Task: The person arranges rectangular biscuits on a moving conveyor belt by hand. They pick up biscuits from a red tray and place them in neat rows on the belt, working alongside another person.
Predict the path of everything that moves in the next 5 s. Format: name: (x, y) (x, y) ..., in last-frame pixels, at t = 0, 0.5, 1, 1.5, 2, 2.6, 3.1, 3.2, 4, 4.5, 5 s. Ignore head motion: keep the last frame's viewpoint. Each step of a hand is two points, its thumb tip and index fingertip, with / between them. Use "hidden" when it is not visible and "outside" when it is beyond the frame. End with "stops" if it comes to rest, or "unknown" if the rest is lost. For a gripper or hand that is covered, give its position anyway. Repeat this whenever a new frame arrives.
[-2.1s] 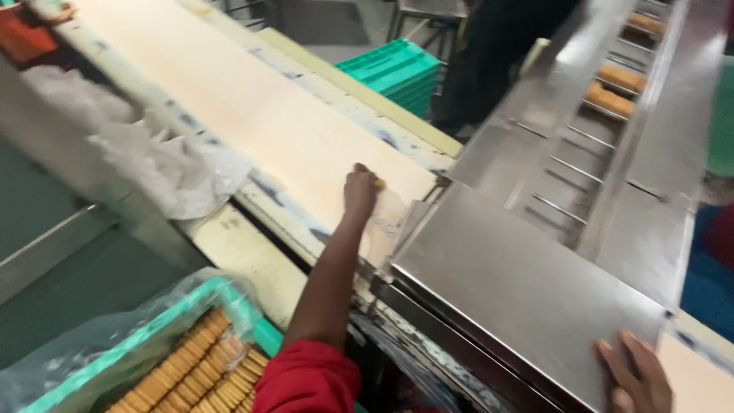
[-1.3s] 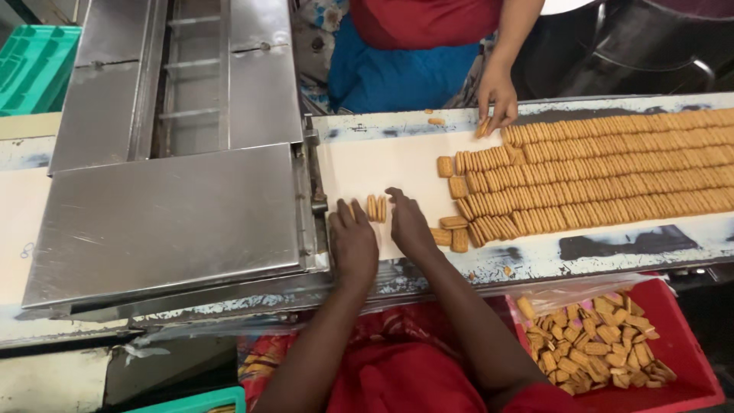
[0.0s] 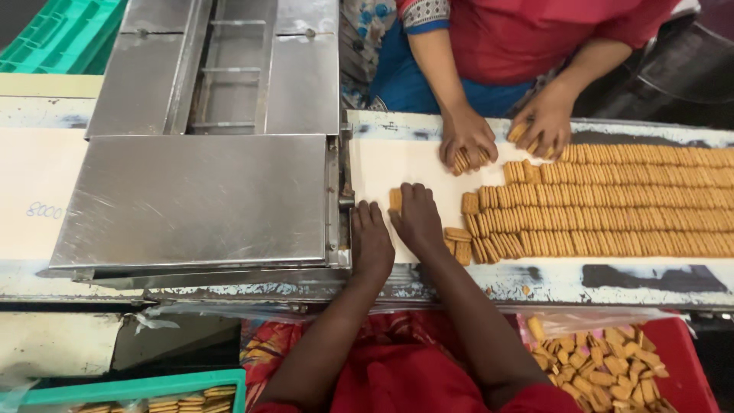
stack of biscuits: (396, 201) (383, 241) (415, 246) (418, 246) (399, 250) (364, 246) (122, 132) (160, 113) (337, 25) stops
stack of biscuits: (491, 248) (494, 252) (483, 252) (475, 251) (461, 254) (411, 260) (94, 70) outside stops
stack of biscuits: hidden hidden hidden hidden hidden hidden hidden hidden (491, 253) (444, 272) (398, 247)
stack of biscuits: hidden hidden hidden hidden hidden hidden hidden hidden (547, 255) (495, 272) (450, 266)
left hand: (380, 233)/(372, 206) (405, 248)/(400, 227) (424, 265)/(438, 237) (440, 279)/(444, 232) (414, 273)/(416, 233) (405, 260)/(408, 219) (198, 152)/(174, 113) (213, 135)/(200, 98) (462, 280)/(462, 250) (435, 287)/(441, 250) (424, 266)/(422, 230)
right hand: (392, 215)/(404, 194) (445, 270)/(412, 243) (454, 264)/(460, 244) (463, 271)/(469, 238) (463, 263)/(464, 231) (410, 269)/(422, 230) (218, 94)/(202, 55) (213, 68)/(210, 34) (540, 278)/(546, 253) (502, 283)/(508, 248) (448, 270)/(452, 237)

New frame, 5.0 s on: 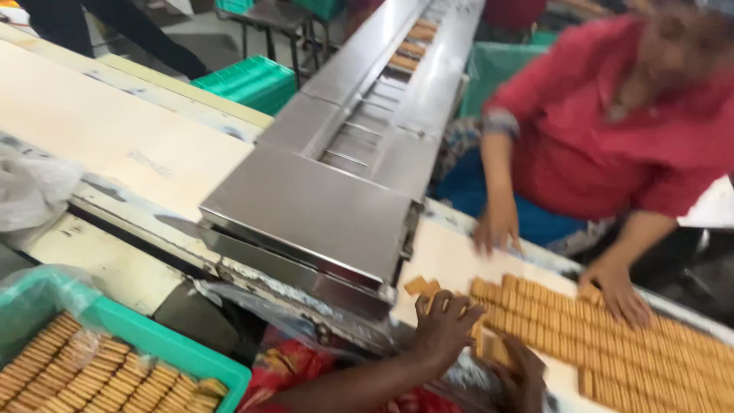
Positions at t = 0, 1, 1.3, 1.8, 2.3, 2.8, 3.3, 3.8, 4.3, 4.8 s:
stack of biscuits: (453, 312) (389, 109) (418, 108) hidden hidden hidden hidden hidden hidden hidden
stack of biscuits: (495, 350) (402, 85) hidden hidden hidden hidden hidden hidden hidden hidden
stack of biscuits: (475, 327) (475, 327) (475, 327) (458, 317) (428, 309) (350, 183) (365, 138) (395, 117) hidden hidden
stack of biscuits: (528, 355) (528, 355) (528, 355) (506, 345) (476, 341) (440, 203) (382, 131) hidden hidden hidden
stack of biscuits: hidden hidden hidden hidden hidden hidden hidden (443, 295) (477, 332) (525, 343)
left hand: (469, 341)/(478, 307) (392, 139)/(396, 108) (471, 334)/(487, 306) (444, 309)/(456, 282) (448, 326)/(453, 293) (370, 196)/(363, 160) (367, 149)/(375, 134) (463, 337)/(463, 289) (473, 357)/(487, 321) (515, 370)/(533, 341)
right hand: (484, 362)/(500, 332) (389, 243)/(399, 213) (464, 356)/(468, 340) (520, 353)/(528, 327) (478, 348)/(492, 320) (427, 209)/(438, 182) (381, 113)/(386, 104) (507, 350)/(512, 330) (483, 354)/(486, 345) (598, 406)/(596, 378)

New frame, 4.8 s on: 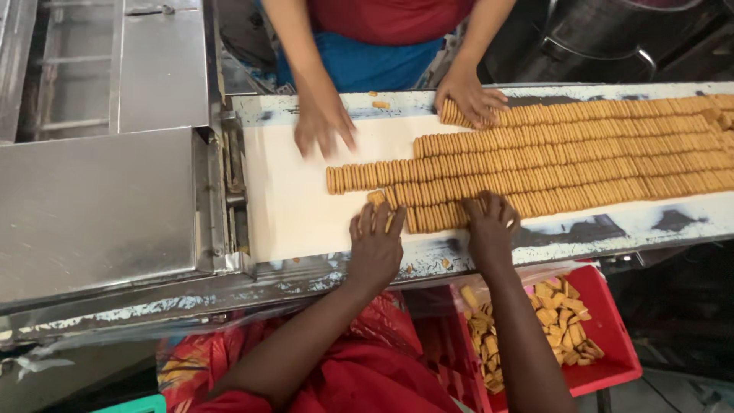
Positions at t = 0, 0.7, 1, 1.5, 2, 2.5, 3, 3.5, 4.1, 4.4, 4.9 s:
stack of biscuits: (392, 216) (319, 234) (130, 167) (43, 87) (75, 14) hidden hidden hidden hidden hidden hidden
stack of biscuits: (447, 215) (356, 240) (190, 153) outside outside hidden hidden hidden hidden hidden hidden
stack of biscuits: hidden hidden hidden hidden (384, 214) (350, 218) (310, 221) outside (72, 3) (72, 3) hidden
stack of biscuits: hidden hidden hidden hidden (437, 212) (401, 209) (347, 229) (17, 64) outside hidden hidden
stack of biscuits: hidden hidden hidden hidden hidden hidden hidden hidden (444, 218) (444, 218) (399, 236)
left hand: (397, 242)/(400, 208) (355, 253)/(350, 221) (194, 191)/(159, 144) (61, 97)/(63, 74) (326, 247)/(334, 228) (344, 244)/(335, 200) (345, 240)/(335, 202) (38, 167)/outside (173, 130)/(162, 83) (351, 241)/(336, 206) (395, 252)/(393, 218)
right hand: (473, 225)/(464, 204) (361, 253)/(354, 220) (231, 173)/(215, 132) (57, 47)/(37, 17) (332, 263)/(343, 224) (388, 225)/(402, 189) (358, 235)/(356, 207) (88, 94)/(67, 54) (223, 276)/(220, 231) (380, 267)/(375, 233) (411, 254)/(404, 230)

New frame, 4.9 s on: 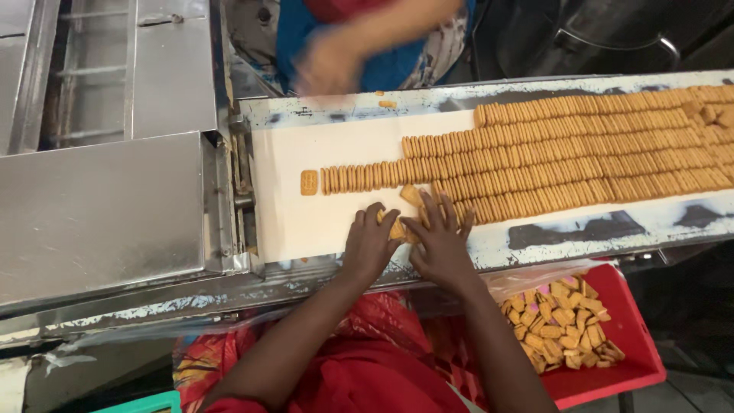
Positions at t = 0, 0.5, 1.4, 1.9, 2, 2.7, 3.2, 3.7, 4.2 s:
stack of biscuits: (397, 226) (417, 215) (213, 196) outside (38, 131) (95, 40) hidden hidden hidden
stack of biscuits: (487, 209) (472, 204) (322, 200) (70, 101) (76, 95) (76, 95) hidden hidden hidden
stack of biscuits: hidden hidden hidden hidden hidden (419, 198) (390, 193) (337, 219) (179, 192)
stack of biscuits: hidden hidden hidden hidden hidden (467, 192) (440, 183) (385, 211) (268, 191)
left hand: (396, 244)/(393, 210) (409, 249)/(400, 203) (267, 211)/(239, 166) (68, 157)/(20, 115) (83, 148)/(49, 107) (351, 256)/(354, 222) (392, 217)/(377, 180) (345, 244)/(338, 198) (223, 196)/(164, 171)
right hand: (411, 244)/(404, 222) (481, 211)/(474, 191) (325, 221)/(324, 184) (72, 99)/(52, 52) (77, 82)/(67, 42) (384, 241)/(384, 217) (434, 199)/(443, 173) (380, 234)/(381, 196) (293, 194)/(295, 157)

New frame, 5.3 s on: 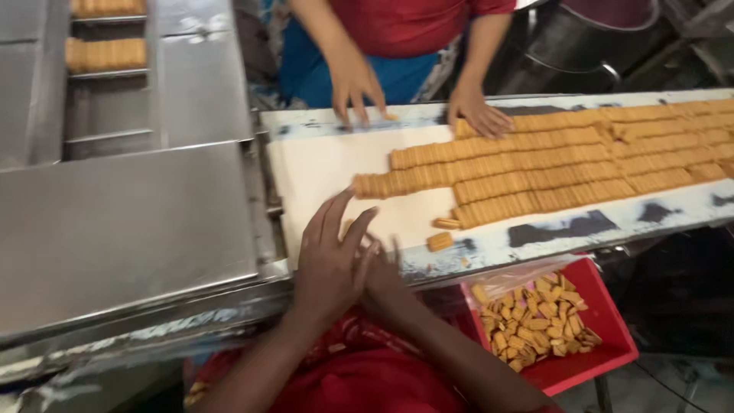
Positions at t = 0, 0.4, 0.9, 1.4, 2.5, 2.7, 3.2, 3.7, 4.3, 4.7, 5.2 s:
stack of biscuits: (476, 215) (476, 215) (472, 210) (435, 224) (44, 206) (55, 167) (139, 56) (139, 56) hidden hidden hidden
stack of biscuits: (525, 204) (525, 204) (525, 204) (483, 209) (155, 108) (132, 112) (132, 11) (132, 11) hidden hidden hidden
stack of biscuits: hidden hidden hidden hidden hidden hidden (454, 197) (454, 197) (438, 203) (427, 204) (394, 210)
stack of biscuits: hidden hidden hidden hidden hidden hidden hidden (502, 206) (479, 200) (467, 203) (434, 213)
left hand: (374, 247)/(372, 209) (425, 240)/(409, 210) (441, 239)/(432, 200) (437, 248)/(420, 208) (109, 208)/(54, 172) (98, 181)/(59, 141) (292, 181)/(284, 146) (413, 240)/(395, 213) (427, 212)/(404, 189) (414, 220)/(398, 194) (378, 225)/(367, 195)
right hand: (349, 279)/(337, 242) (442, 221)/(442, 213) (447, 224)/(451, 204) (496, 222)/(493, 196) (137, 135)/(114, 99) (105, 103)/(88, 84) (291, 263)/(291, 219) (475, 221)/(483, 192) (455, 220)/(476, 184) (451, 223)/(464, 189) (426, 230)/(434, 196)

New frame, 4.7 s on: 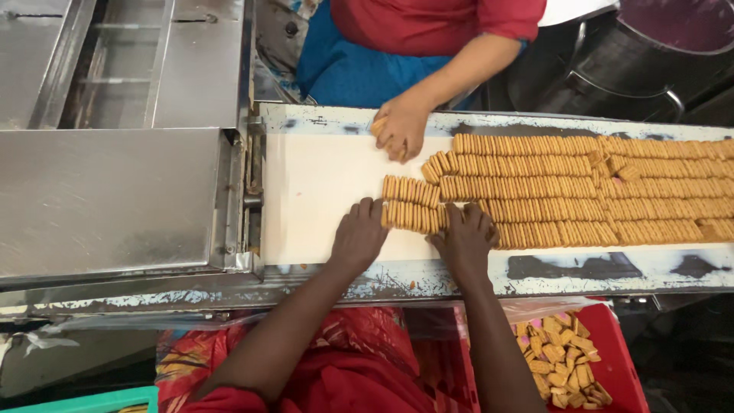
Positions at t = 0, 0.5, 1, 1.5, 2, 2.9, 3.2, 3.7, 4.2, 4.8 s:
stack of biscuits: (399, 215) (361, 215) (341, 225) (337, 223) (321, 231) (8, 35) outside outside hidden hidden
stack of biscuits: (436, 220) (397, 224) (366, 235) (362, 234) (356, 236) (77, 12) outside outside hidden hidden
single rectangular biscuit: hidden hidden hidden outside outside outside outside outside (155, 278) (350, 232)
left hand: (389, 230)/(377, 200) (350, 228)/(343, 196) (339, 238)/(334, 201) (322, 230)/(320, 203) (359, 248)/(356, 215) (125, 74)/(131, 45) outside outside (168, 302)/(175, 265) (358, 259)/(358, 230)
right hand: (428, 240)/(447, 206) (400, 242)/(413, 208) (370, 251)/(376, 215) (364, 250)/(372, 216) (360, 253)/(367, 222) (128, 14)/outside (128, 100)/(104, 49) (120, 147)/(104, 108) (212, 291)/(210, 245) (385, 263)/(396, 236)

